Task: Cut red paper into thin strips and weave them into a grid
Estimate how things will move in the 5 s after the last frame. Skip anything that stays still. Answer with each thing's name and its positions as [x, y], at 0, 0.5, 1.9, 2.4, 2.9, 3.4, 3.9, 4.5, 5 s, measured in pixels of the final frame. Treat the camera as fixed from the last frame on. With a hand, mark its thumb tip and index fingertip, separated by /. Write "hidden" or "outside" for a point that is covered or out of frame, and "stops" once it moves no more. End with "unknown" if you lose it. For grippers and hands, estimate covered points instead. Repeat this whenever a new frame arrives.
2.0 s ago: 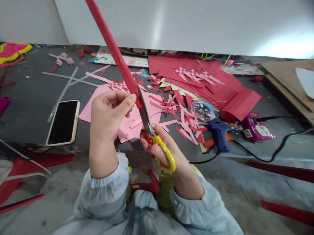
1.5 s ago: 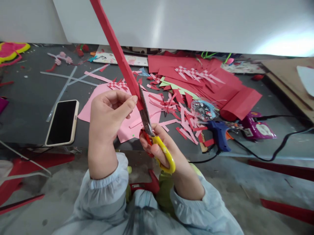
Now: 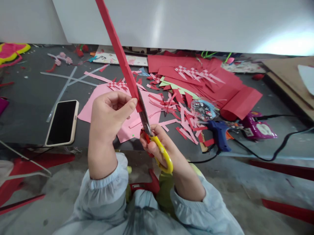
long red paper strip: [119, 52] [117, 51] [108, 56] [116, 58] [119, 60] [119, 62] [118, 64] [118, 65] [112, 71]
left hand: [138, 102]/[134, 105] [141, 101]/[134, 106] [135, 92]/[124, 102] [143, 97]/[130, 107] [141, 100]/[132, 108] [140, 100]/[130, 108] [139, 101]/[130, 108] [139, 101]/[130, 108] [131, 95]/[123, 104]
right hand: [147, 144]/[145, 135] [146, 142]/[145, 137] [146, 148]/[145, 140] [151, 150]/[146, 141] [149, 147]/[146, 141] [145, 143]/[146, 141] [143, 144]/[146, 140] [142, 145]/[147, 139] [144, 148]/[146, 142]

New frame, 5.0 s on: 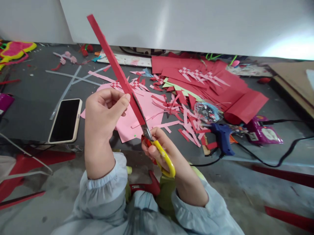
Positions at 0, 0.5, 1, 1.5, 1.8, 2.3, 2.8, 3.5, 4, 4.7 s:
long red paper strip: [118, 70] [128, 70] [128, 69] [129, 72] [129, 74] [129, 75] [129, 75] [129, 73] [129, 70] [125, 78]
left hand: [136, 95]/[127, 103] [145, 103]/[133, 109] [143, 102]/[134, 109] [146, 103]/[134, 108] [145, 103]/[134, 108] [142, 102]/[133, 108] [144, 104]/[134, 108] [143, 104]/[135, 109] [142, 102]/[133, 108] [139, 97]/[131, 106]
right hand: [147, 149]/[148, 143] [154, 150]/[147, 143] [151, 147]/[147, 143] [153, 147]/[147, 143] [152, 146]/[147, 145] [149, 145]/[146, 143] [147, 146]/[149, 145] [147, 147]/[147, 144] [145, 148]/[148, 142] [149, 151]/[146, 142]

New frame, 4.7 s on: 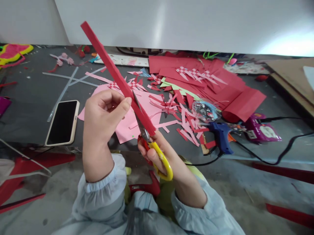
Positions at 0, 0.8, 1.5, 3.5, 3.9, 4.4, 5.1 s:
long red paper strip: [120, 80] [127, 84] [126, 88] [136, 95] stops
left hand: [134, 98]/[127, 107] [145, 111]/[131, 114] [139, 108]/[131, 115] [142, 110]/[135, 116] [145, 110]/[134, 115] [139, 109]/[134, 115] [138, 109]/[134, 115]
right hand: [146, 152]/[144, 143] [150, 152]/[146, 145] [146, 148]/[146, 144] [147, 146]/[145, 143] unknown

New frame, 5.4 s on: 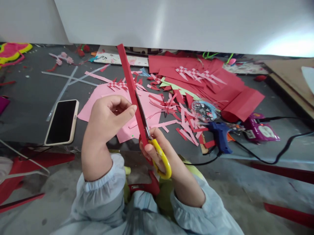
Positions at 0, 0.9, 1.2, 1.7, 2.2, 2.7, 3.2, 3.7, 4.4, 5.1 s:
long red paper strip: [134, 98] [137, 103] [138, 104] [138, 106] [138, 109] [139, 109] [132, 114] [137, 116] [140, 117] [140, 118]
left hand: [137, 109]/[132, 115] [141, 106]/[132, 113] [140, 108]/[134, 113] [142, 107]/[134, 113] [140, 109]/[134, 113] [138, 109]/[134, 115] [129, 105]/[126, 109] [137, 107]/[131, 112] [143, 111]/[135, 116] [140, 111]/[134, 117]
right hand: [144, 146]/[146, 142] [152, 150]/[146, 143] [152, 151]/[145, 143] [146, 145]/[143, 142] [144, 145]/[143, 143] [144, 145]/[145, 142] [142, 148]/[144, 144] [147, 152]/[143, 147] [146, 146]/[144, 142] [144, 146]/[144, 143]

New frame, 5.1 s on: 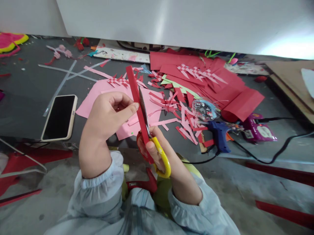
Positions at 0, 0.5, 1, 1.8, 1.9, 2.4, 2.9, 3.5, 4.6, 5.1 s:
left hand: [140, 107]/[134, 113] [140, 107]/[134, 112] [144, 108]/[135, 113] [138, 108]/[137, 113] [138, 108]/[136, 113] [138, 108]/[137, 113] [138, 106]/[133, 112] [135, 99]/[130, 105] [137, 104]/[131, 111] [137, 103]/[131, 111]

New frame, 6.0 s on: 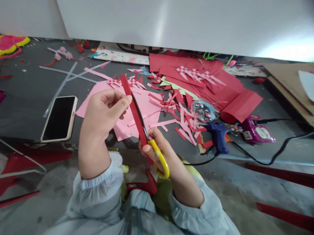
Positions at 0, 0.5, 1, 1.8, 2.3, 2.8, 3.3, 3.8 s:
long red paper strip: [137, 121] [142, 119] [144, 126] [144, 128] [143, 128] [143, 128] [143, 128] [139, 130]
left hand: [131, 100]/[126, 107] [133, 99]/[128, 105] [141, 105]/[132, 111] [134, 108]/[132, 112] [134, 107]/[131, 112] [133, 109]/[131, 113] [134, 109]/[130, 114] [129, 101]/[124, 107]
right hand: [142, 147]/[145, 142] [144, 151]/[143, 142] [152, 152]/[146, 144] [148, 147]/[145, 144] [147, 148]/[146, 144] [146, 148]/[147, 143] [145, 149]/[147, 144] [145, 151]/[146, 145]

